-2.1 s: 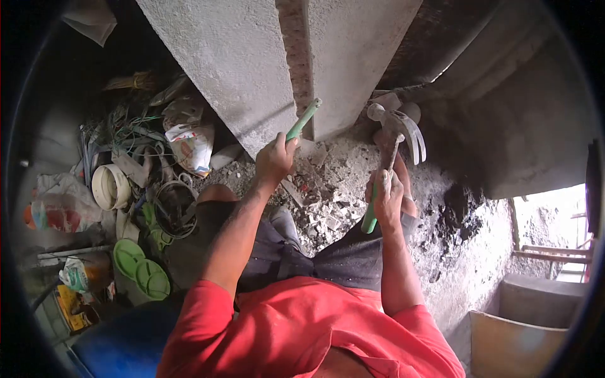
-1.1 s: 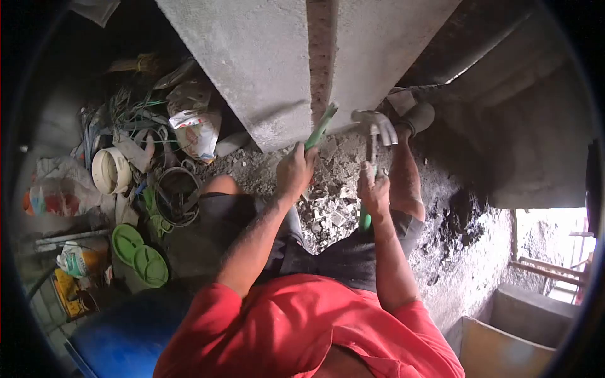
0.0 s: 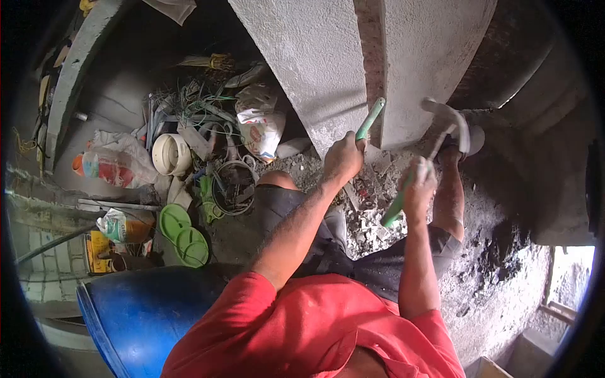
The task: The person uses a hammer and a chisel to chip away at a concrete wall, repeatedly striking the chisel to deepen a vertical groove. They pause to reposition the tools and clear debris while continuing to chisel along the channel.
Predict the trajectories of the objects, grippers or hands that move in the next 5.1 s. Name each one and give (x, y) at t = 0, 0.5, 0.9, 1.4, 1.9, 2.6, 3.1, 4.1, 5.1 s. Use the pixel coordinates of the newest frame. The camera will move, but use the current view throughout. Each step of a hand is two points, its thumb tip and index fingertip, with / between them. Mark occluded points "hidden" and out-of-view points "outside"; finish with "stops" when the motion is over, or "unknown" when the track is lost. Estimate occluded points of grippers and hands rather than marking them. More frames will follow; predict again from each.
claw hammer with green handle: (423, 164) (419, 155) (431, 171) (431, 173) (427, 150) (425, 182) (401, 157) (446, 179) (399, 161)
chisel with light green pipe handle: (364, 129) (362, 131) (369, 174) (361, 133) (356, 125) (363, 138) (359, 129) (374, 147) (355, 140)
left hand: (364, 139)/(354, 141) (361, 139)/(352, 141) (360, 171)/(353, 166) (360, 143)/(348, 141) (358, 134)/(345, 137) (362, 147)/(350, 145) (360, 136)/(346, 138) (370, 157)/(357, 155) (356, 149)/(345, 149)
right hand: (416, 156)/(409, 161) (410, 150)/(408, 153) (426, 162)/(419, 171) (424, 166)/(418, 175) (409, 144)/(410, 149) (422, 171)/(417, 182) (399, 147)/(400, 155) (445, 166)/(435, 175) (396, 153)/(397, 162)

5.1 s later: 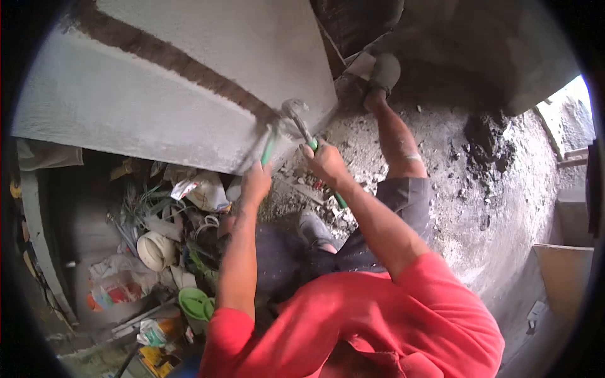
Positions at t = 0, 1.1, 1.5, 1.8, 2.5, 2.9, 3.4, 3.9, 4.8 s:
claw hammer with green handle: (313, 146) (427, 175) (426, 174) (429, 176) (428, 179) (427, 179) (429, 182) (429, 180) (411, 177)
chisel with light green pipe handle: (267, 154) (243, 195) (246, 194) (246, 196) (247, 195) (247, 195) (246, 197) (247, 165) (258, 139)
left hand: (271, 162)/(265, 167) (243, 202)/(236, 199) (245, 200)/(238, 198) (247, 201)/(237, 199) (246, 201)/(236, 201) (247, 203)/(237, 196) (242, 201)/(233, 199) (251, 179)/(245, 178) (260, 140)/(270, 151)
right hand: (303, 143)/(313, 147) (422, 159)/(422, 165) (421, 163)/(419, 164) (425, 164)/(421, 165) (425, 164)/(422, 165) (424, 164)/(423, 167) (426, 163)/(422, 166) (425, 164)/(424, 167) (400, 176)/(401, 174)

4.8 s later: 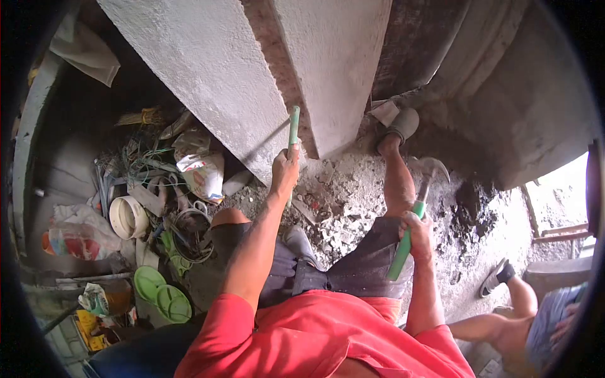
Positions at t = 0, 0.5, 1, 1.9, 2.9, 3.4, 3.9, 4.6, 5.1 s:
claw hammer with green handle: (416, 214) (330, 146) (359, 167) (357, 164) (369, 167) (364, 168) (413, 192) (404, 202) (350, 171)
chisel with light green pipe handle: (292, 142) (295, 139) (300, 155) (297, 143) (303, 146) (321, 163) (284, 155) (298, 149) (302, 149)
left hand: (295, 143)/(298, 157) (299, 140)/(296, 151) (302, 163)/(297, 170) (300, 149)/(293, 155) (306, 152)/(300, 156) (321, 161)/(331, 181) (287, 157)/(291, 170) (300, 148)/(304, 162) (302, 154)/(300, 159)
right hand: (408, 211)/(408, 210) (323, 151)/(335, 144) (351, 162)/(353, 173) (336, 171)/(338, 157) (344, 163)/(347, 158) (353, 166)/(359, 170) (415, 178)/(408, 187) (407, 186)/(398, 189) (337, 175)/(344, 165)

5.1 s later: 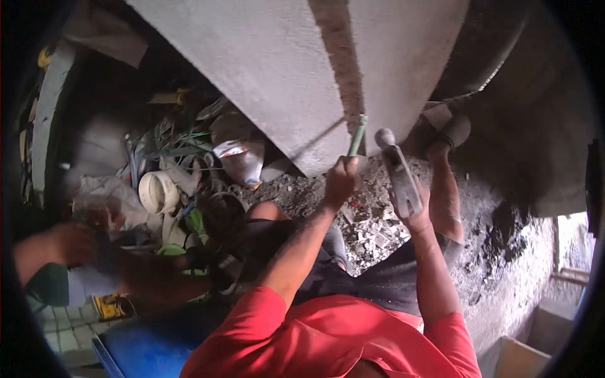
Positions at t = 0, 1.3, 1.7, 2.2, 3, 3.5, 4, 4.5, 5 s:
claw hammer with green handle: (405, 186) (461, 239) (453, 237) (418, 204) (383, 196) (400, 192) (417, 198) (411, 201) (395, 192)
chisel with light green pipe handle: (354, 149) (345, 185) (348, 165) (350, 158) (352, 163) (353, 160) (359, 187) (350, 165) (353, 163)
left hand: (353, 155)/(349, 160) (351, 188)/(344, 194) (349, 164)/(350, 179) (350, 161)/(351, 174) (353, 169)/(349, 171) (355, 164)/(350, 171) (361, 190)/(355, 199) (354, 170)/(342, 171) (354, 169)/(344, 171)
right hand: (390, 188)/(398, 178) (462, 224)/(460, 229) (450, 228)/(450, 227) (405, 206)/(409, 211) (375, 200)/(386, 196) (387, 184)/(389, 177) (403, 194)/(408, 202) (400, 202)/(402, 205) (386, 188)/(384, 196)

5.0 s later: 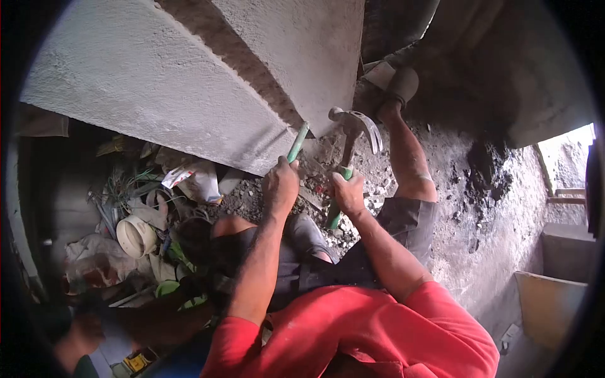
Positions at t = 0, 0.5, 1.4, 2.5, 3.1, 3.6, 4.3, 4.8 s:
claw hammer with green handle: (345, 170) (343, 169) (320, 171) (436, 216) (441, 205) stops
chisel with light green pipe handle: (293, 153) (292, 150) (284, 149) (258, 192) (253, 191) stops
left hand: (296, 159)/(286, 165) (294, 156)/(282, 160) (287, 154)/(274, 160) (257, 201)/(249, 198) (249, 197)/(242, 188) stops
right hand: (334, 169)/(335, 177) (331, 167)/(331, 179) (310, 169)/(314, 178) (441, 189)/(438, 190) (439, 182)/(439, 190) stops

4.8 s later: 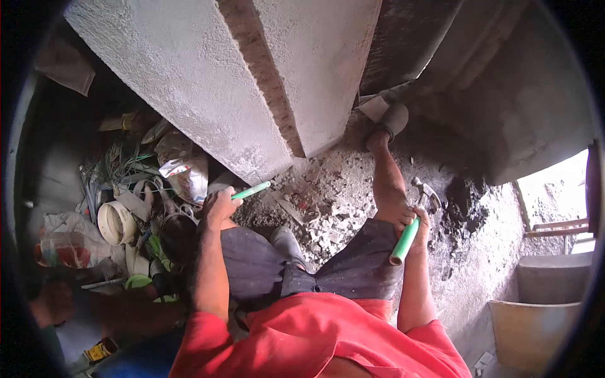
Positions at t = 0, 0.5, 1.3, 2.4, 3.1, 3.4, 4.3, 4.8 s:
claw hammer with green handle: (414, 220) (414, 221) (364, 206) (336, 178) (318, 164) (323, 166) (342, 183) (332, 234)
chisel with light green pipe handle: (242, 194) (244, 194) (288, 160) (288, 160) (287, 158) (289, 158) (298, 185) (324, 191)
left hand: (240, 199)/(233, 194) (242, 198)/(235, 195) (289, 164)/(287, 172) (287, 166)/(287, 171) (286, 163)/(287, 168) (288, 165)/(289, 171) (295, 198)/(293, 191) (319, 188)/(323, 193)
right hand: (417, 205)/(415, 209) (417, 205)/(415, 209) (350, 218)/(358, 214) (322, 189)/(332, 179) (311, 159)/(319, 163) (311, 165)/(322, 163) (334, 183)/(332, 173) (327, 231)/(336, 226)

